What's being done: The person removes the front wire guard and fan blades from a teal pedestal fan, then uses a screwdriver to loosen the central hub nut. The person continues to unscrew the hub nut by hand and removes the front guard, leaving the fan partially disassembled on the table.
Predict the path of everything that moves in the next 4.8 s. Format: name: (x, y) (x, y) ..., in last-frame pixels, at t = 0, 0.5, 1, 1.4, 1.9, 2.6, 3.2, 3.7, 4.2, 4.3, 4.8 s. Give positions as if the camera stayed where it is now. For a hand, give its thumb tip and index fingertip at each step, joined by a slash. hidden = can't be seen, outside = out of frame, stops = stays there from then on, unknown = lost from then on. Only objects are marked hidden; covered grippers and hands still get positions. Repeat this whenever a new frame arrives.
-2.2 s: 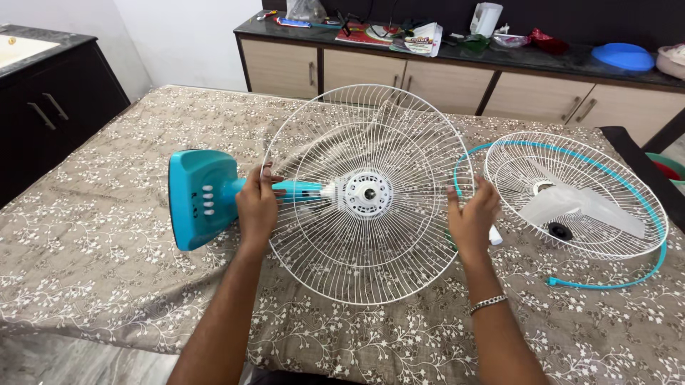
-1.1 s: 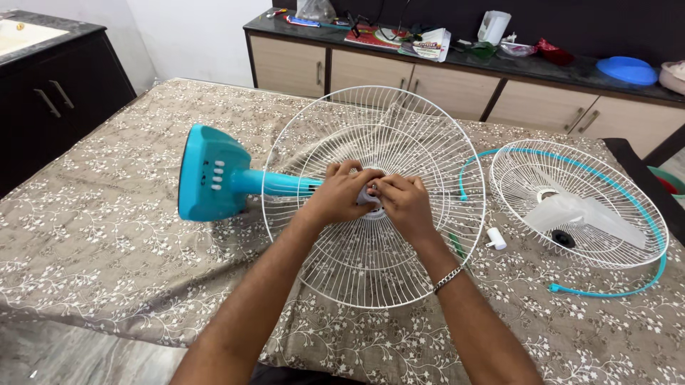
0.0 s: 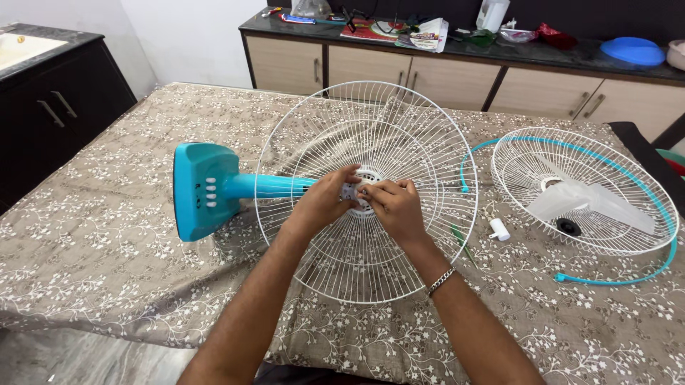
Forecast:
left hand: (359, 208)/(360, 167) (366, 201)/(364, 175) (366, 203)/(366, 180) (365, 190)/(357, 171) (368, 195)/(363, 174) (364, 192)/(348, 187) (366, 198)/(353, 183) (370, 204)/(374, 173) (329, 202)/(304, 181) (291, 200)/(262, 194) (282, 221)/(302, 212)
right hand: (363, 198)/(365, 191) (365, 197)/(366, 190) (364, 194)/(366, 184) (364, 183)/(364, 175) (360, 185)/(365, 179) (363, 189)/(366, 185) (365, 190)/(368, 186) (365, 194)/(371, 188) (355, 207)/(379, 183) (353, 209)/(378, 182) (364, 200)/(361, 181)

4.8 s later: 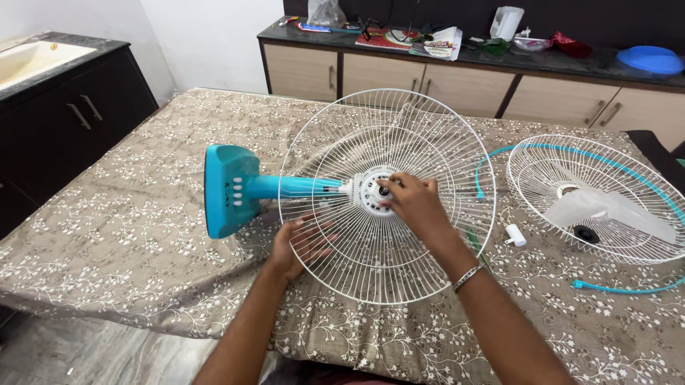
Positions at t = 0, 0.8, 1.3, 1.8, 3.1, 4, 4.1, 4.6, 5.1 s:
left hand: (301, 221)/(320, 213) (317, 232)/(322, 208) (293, 219)/(317, 208) stops
right hand: (382, 202)/(379, 184) (361, 186)/(386, 170) (379, 214)/(372, 186) (386, 205)/(367, 190) (375, 205)/(378, 183) (376, 211)/(380, 171) (373, 207)/(386, 175) (375, 214)/(388, 172) (382, 212)/(378, 175)

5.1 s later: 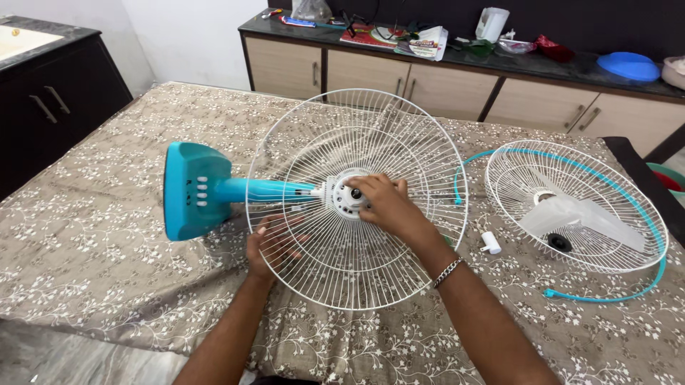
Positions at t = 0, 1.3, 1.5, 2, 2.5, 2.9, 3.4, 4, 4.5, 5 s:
right hand: (352, 219)/(349, 181) (345, 211)/(362, 181) (348, 218)/(345, 180) (345, 217)/(354, 176) (346, 216)/(365, 179) (345, 218)/(361, 184) (347, 217)/(361, 182) (351, 215)/(348, 178) (354, 214)/(349, 174) (349, 218)/(357, 172)

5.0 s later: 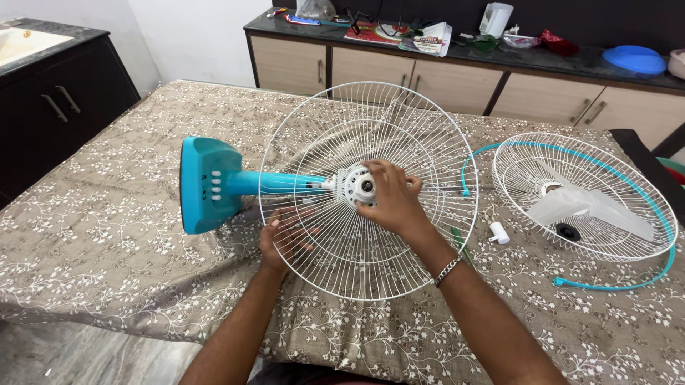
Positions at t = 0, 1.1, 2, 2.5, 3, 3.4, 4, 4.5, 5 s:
white wire fan guard with perforated hub: (365, 187) (366, 188) (366, 187) (367, 187) (366, 186) (368, 187) (363, 194) (367, 206) (413, 177)
white plastic hub nut: (366, 186) (367, 186) (368, 186) (476, 193) (492, 258) stops
left hand: (278, 220)/(296, 207) (279, 221)/(297, 207) (279, 220)/(297, 207) (278, 220)/(297, 207) (278, 219)/(296, 207) (276, 218)/(297, 205) (282, 202)/(312, 198) (292, 186)/(314, 191) (288, 182)/(309, 188)
right hand: (361, 209)/(368, 164) (359, 207)/(368, 171) (359, 206)/(363, 173) (460, 206)/(483, 183) (481, 259)/(500, 245) (458, 236)/(449, 235) (461, 234)/(435, 235) (467, 246)/(439, 247) (521, 240)/(484, 237)

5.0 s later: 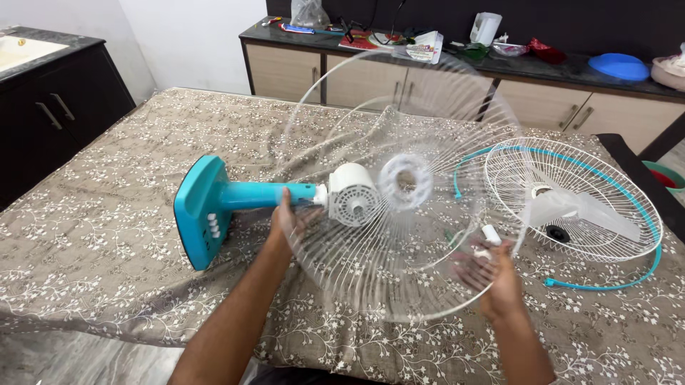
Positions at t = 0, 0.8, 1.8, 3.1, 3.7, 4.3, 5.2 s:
white wire fan guard with perforated hub: (405, 182) (583, 183) (574, 192) stops
teal fan body with white motor: (270, 196) (270, 197) (267, 198) (275, 201) (263, 219) stops
green screwdriver: (451, 242) (451, 242) (451, 242) (399, 223) (397, 228) (415, 216) (399, 213)
left hand: (283, 187)/(305, 193) (287, 197)/(299, 203) (309, 231)/(320, 207) (342, 235)/(351, 183) (350, 259)/(365, 190) (358, 242)/(351, 182) (360, 239)/(351, 179)
right hand: (511, 242)/(476, 240) (601, 224)/(602, 234) (479, 230)/(488, 231) (384, 220)/(392, 210) (383, 223)/(385, 227) (415, 213)/(410, 211) (391, 213)/(399, 209)

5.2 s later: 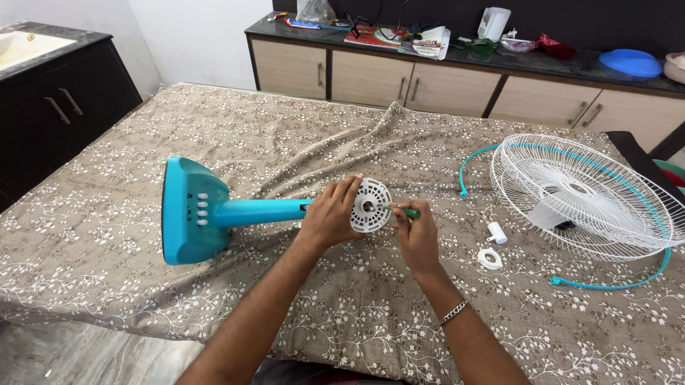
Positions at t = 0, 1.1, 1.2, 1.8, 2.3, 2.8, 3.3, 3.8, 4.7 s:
green screwdriver: (405, 211) (400, 209) (400, 207) (384, 203) (384, 206) (385, 207) (382, 204) (383, 207) (390, 207)
right hand: (397, 210)/(404, 206) (390, 208)/(403, 203) (389, 209)/(403, 198) (378, 213)/(378, 197) (382, 219)/(380, 207) (378, 214)/(381, 197) (380, 213)/(377, 199) (380, 217)/(381, 203) (376, 223)/(381, 209)

